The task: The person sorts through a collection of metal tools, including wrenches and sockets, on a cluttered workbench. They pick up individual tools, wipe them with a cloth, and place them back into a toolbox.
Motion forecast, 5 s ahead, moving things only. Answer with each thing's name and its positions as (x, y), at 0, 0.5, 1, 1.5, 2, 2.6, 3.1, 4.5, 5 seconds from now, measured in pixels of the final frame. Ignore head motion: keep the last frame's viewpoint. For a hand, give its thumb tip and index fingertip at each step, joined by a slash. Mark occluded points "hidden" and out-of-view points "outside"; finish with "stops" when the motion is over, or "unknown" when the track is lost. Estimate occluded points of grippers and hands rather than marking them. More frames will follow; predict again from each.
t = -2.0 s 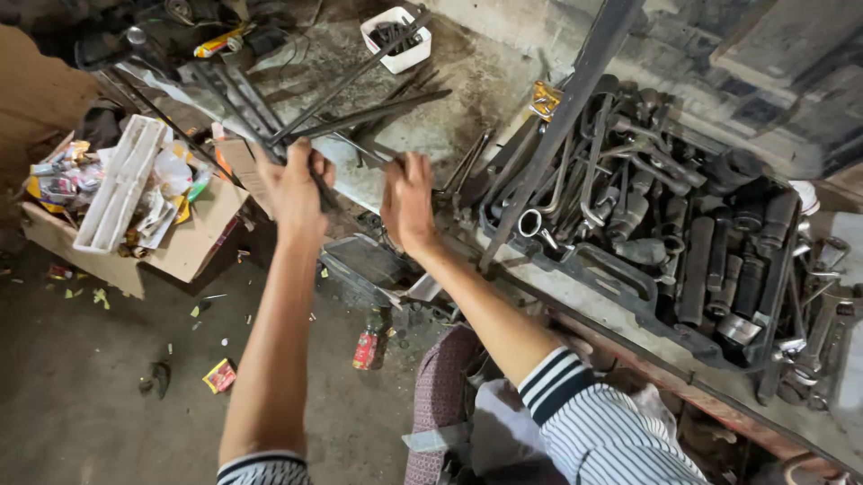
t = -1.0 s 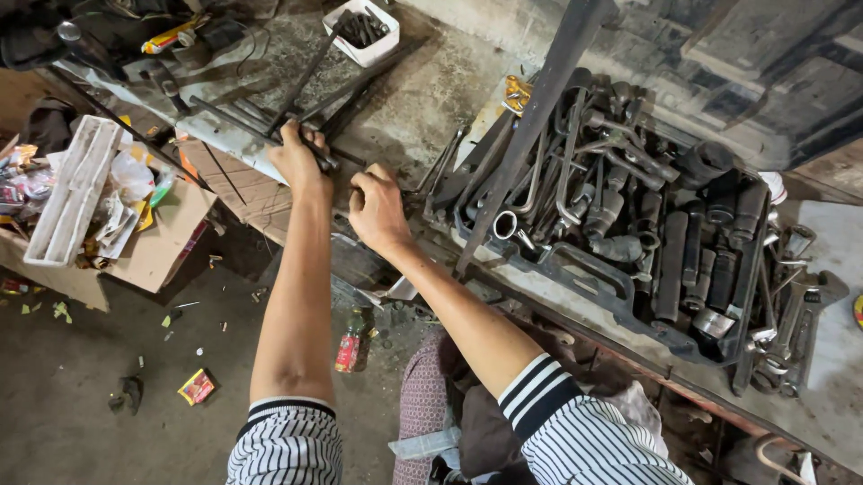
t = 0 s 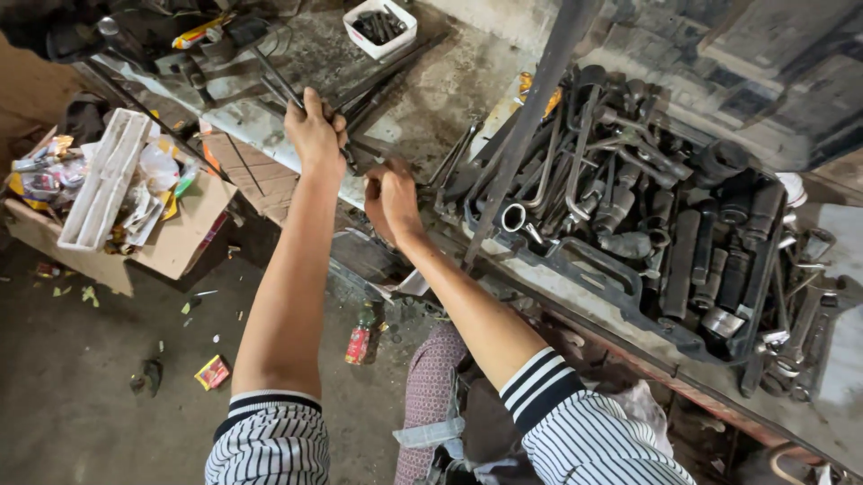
dark T-handle socket wrench: (367, 81) (370, 76) (371, 68) (371, 68) (371, 68) (389, 39) (372, 47) (356, 76) (356, 76)
bunch of dark T-handle wrenches: (328, 121) (323, 126) (313, 125) (320, 123) (339, 103) (340, 105) (338, 99) (323, 129) (331, 125)
left hand: (307, 91)/(314, 104) (305, 108)/(314, 119) (296, 124)/(276, 117) (317, 119)/(305, 110) (379, 96)/(352, 60) (359, 79)/(357, 71) (356, 83)/(346, 66) (271, 119)/(233, 111) (296, 90)/(300, 124)
right hand: (374, 186)/(366, 183) (368, 184)/(363, 182) (362, 186)/(361, 185) (364, 185)/(364, 187) (370, 183)/(364, 179) (367, 180)/(362, 174) (366, 179)/(363, 159) (366, 171)/(358, 129) (363, 141)/(364, 134)

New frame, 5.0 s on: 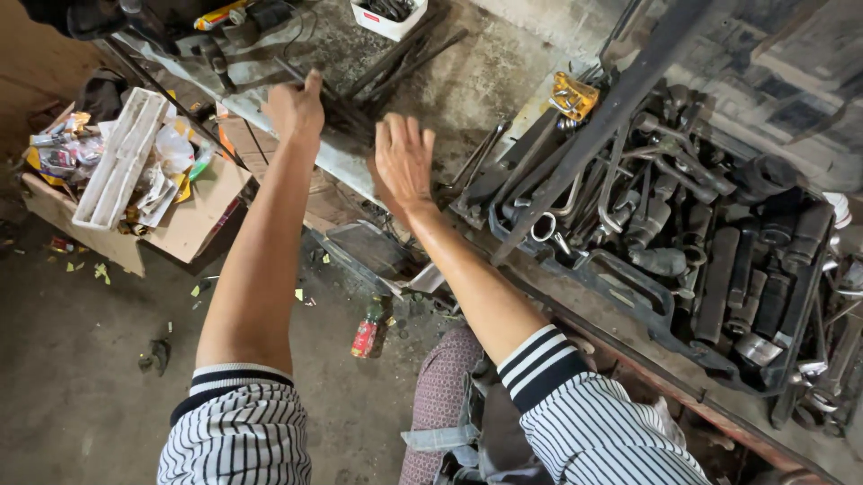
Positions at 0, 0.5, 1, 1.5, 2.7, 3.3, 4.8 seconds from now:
long chrome L-shaped wrench: (614, 168) (614, 168) (614, 168) (614, 168) (614, 168) (627, 147) (638, 174)
bunch of steel spanners: (829, 364) (829, 364) (829, 364) (829, 364) (829, 364) (829, 364) outside
left hand: (315, 71)/(317, 107) (313, 87)/(324, 109) (315, 99)/(318, 107) (306, 118)/(278, 118) (352, 105)/(322, 73) (454, 308)/(443, 287) (440, 307)/(439, 291)
right hand: (383, 130)/(385, 122) (385, 134)/(380, 109) (379, 143)/(361, 116) (378, 146)/(366, 120) (389, 258)/(379, 262) (588, 180)/(613, 190) outside

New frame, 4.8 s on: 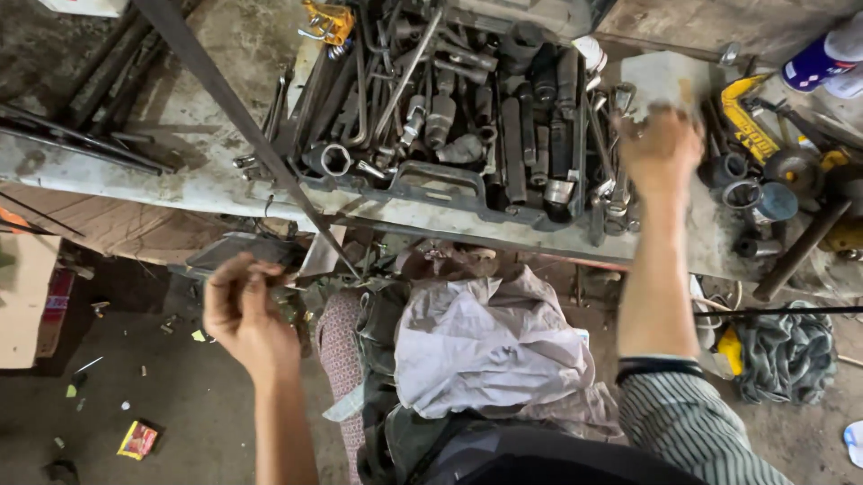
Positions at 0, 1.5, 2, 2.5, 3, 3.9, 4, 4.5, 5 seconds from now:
bunch of steel spanners: (623, 168) (639, 146) (665, 153) (609, 221) (279, 300) (241, 265) (236, 266) (226, 309) (222, 287)
adjustable wrench: hidden hidden hidden (599, 187) (260, 300) (225, 257) (222, 264) (194, 142) (237, 123)
left hand: (258, 275)/(246, 261) (321, 297)/(319, 284) (344, 293)/(341, 278) (416, 315)/(422, 240) (246, 289)/(249, 266) (239, 259)/(232, 254) (239, 263)/(232, 256) (218, 309)/(215, 291) (200, 292)/(198, 261)
right hand: (616, 116)/(651, 111) (643, 154)/(637, 147) (668, 167)/(677, 119) (602, 271)/(606, 210) (300, 352)/(233, 281) (244, 273)/(243, 253) (242, 275)/(236, 252) (179, 143)/(191, 118) (242, 124)/(246, 108)

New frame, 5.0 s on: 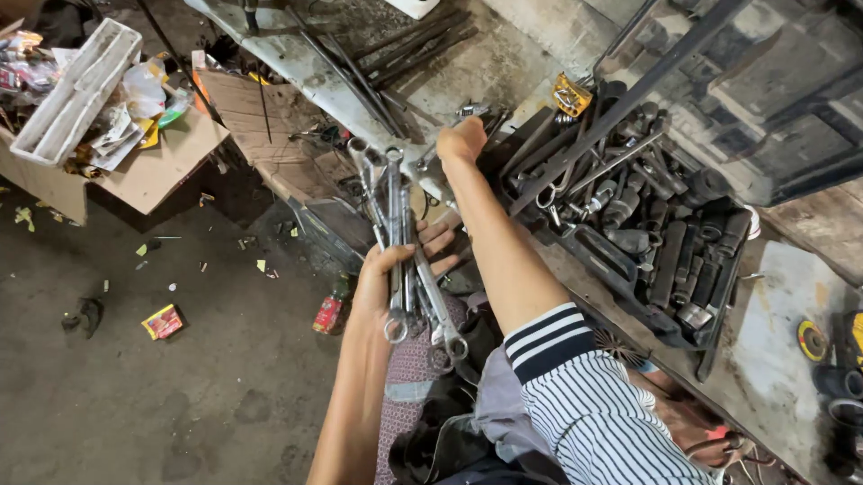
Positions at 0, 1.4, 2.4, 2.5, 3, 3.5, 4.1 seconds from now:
bunch of steel spanners: (401, 249) (379, 180) (365, 182) (365, 181) (376, 182) (357, 193) (370, 199)
adjustable wrench: (452, 132) hidden (481, 147) stops
small chrome spanner: hidden (481, 151) (452, 129) stops
steel ring spanner: hidden hidden hidden hidden (406, 221) (425, 226) (462, 137)
chrome ring spanner: (395, 242) (386, 167) (373, 176) (374, 176) (386, 177) (371, 186) (385, 195)
left hand: (415, 247)/(420, 223) (394, 185)/(388, 163) (384, 199)/(388, 158) (381, 200)/(385, 160) (397, 203)/(400, 161) (379, 210)/(378, 174) (397, 204)/(395, 177)
right hand: (452, 134)/(461, 125) (438, 168)/(441, 169) (418, 153)/(428, 144) (417, 157)/(427, 147) (405, 252)/(409, 241) (422, 252)/(428, 247) (443, 151)/(449, 149)

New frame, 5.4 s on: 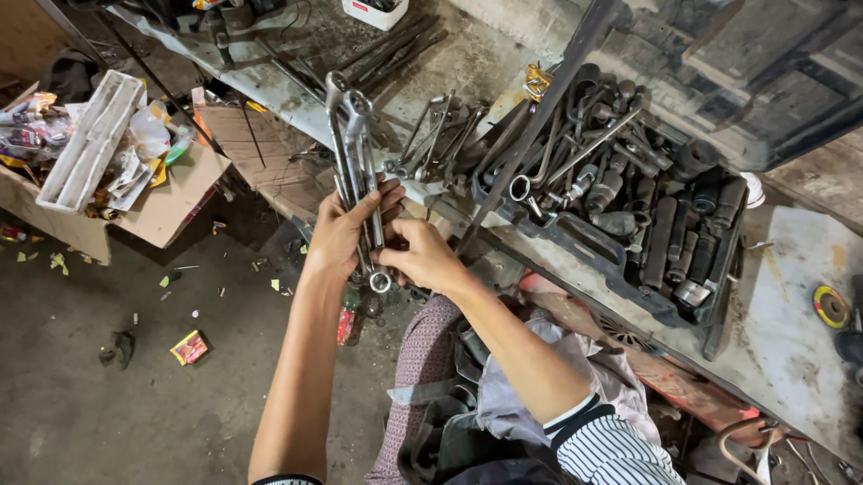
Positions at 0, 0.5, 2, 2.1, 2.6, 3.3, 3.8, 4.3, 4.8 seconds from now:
bunch of steel spanners: (357, 189) (331, 199) (337, 197) (339, 197) (340, 192) (348, 212) (301, 208) (337, 237) (349, 234)
chrome ring spanner: (371, 195) (414, 127) stops
large ring spanner: hidden hidden hidden hidden hidden (361, 205) (384, 182) (441, 132) (439, 127)
long chrome ring spanner: hidden hidden hidden hidden hidden (338, 205) (296, 201) (338, 234) (349, 234)
left hand: (380, 192)/(378, 177) (349, 192)/(350, 177) (336, 179)/(359, 168) (336, 178)/(360, 168) (336, 174)/(361, 163) (364, 211)/(376, 182) (328, 214)/(338, 187) (356, 238)/(374, 215) (357, 233)/(384, 214)
right hand: (379, 255)/(378, 251) (393, 152)/(397, 159) (404, 150)/(416, 150) (407, 155)/(415, 151) (394, 219)/(394, 225) (396, 271)/(391, 270) (398, 282)/(398, 270) (408, 167)/(412, 168) (412, 164)/(417, 156)

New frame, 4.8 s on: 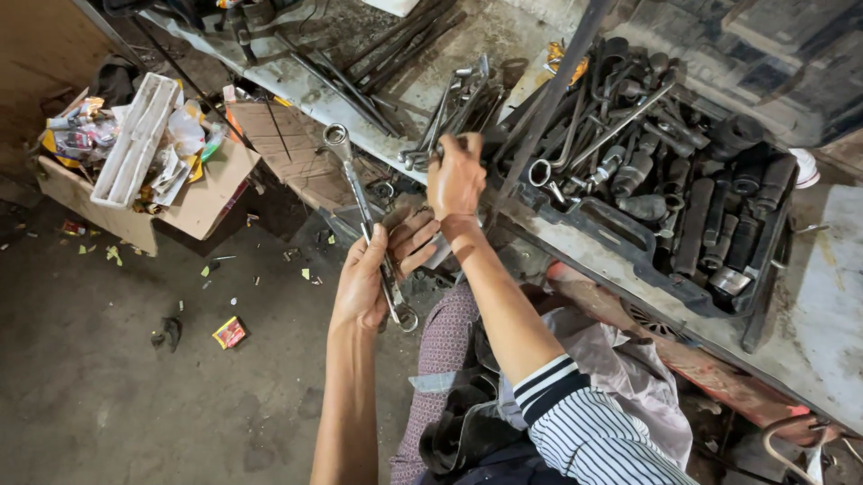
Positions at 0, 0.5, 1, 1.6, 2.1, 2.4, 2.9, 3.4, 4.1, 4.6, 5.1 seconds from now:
bunch of steel spanners: (369, 226) (364, 213) (381, 213) hidden hidden hidden hidden hidden hidden hidden hidden
long chrome ring spanner: (369, 226) (363, 209) (379, 200) (442, 123) (463, 112) (469, 115) (480, 113) stops
thin small wrench: hidden hidden hidden (353, 246) (372, 256) (380, 249) (411, 177) (615, 180) hidden hidden hidden
left hand: (377, 226)/(404, 206) (373, 212)/(395, 191) (388, 215)/(403, 195) (340, 224)/(362, 208) (344, 225)/(365, 208) (364, 211)/(374, 204) (408, 150)/(413, 133) (416, 174)/(423, 157) (402, 236)/(405, 217) (415, 234)/(415, 218) (416, 244)/(420, 228)
right hand: (434, 154)/(438, 146) (410, 249)/(408, 250) (400, 284)/(403, 275) (423, 163)/(427, 172) (441, 146)/(466, 121) (443, 151)/(441, 143) (430, 225)/(425, 213) (592, 230)/(589, 232) (714, 191)/(715, 179) (789, 241)/(789, 245) (798, 221)/(798, 235)

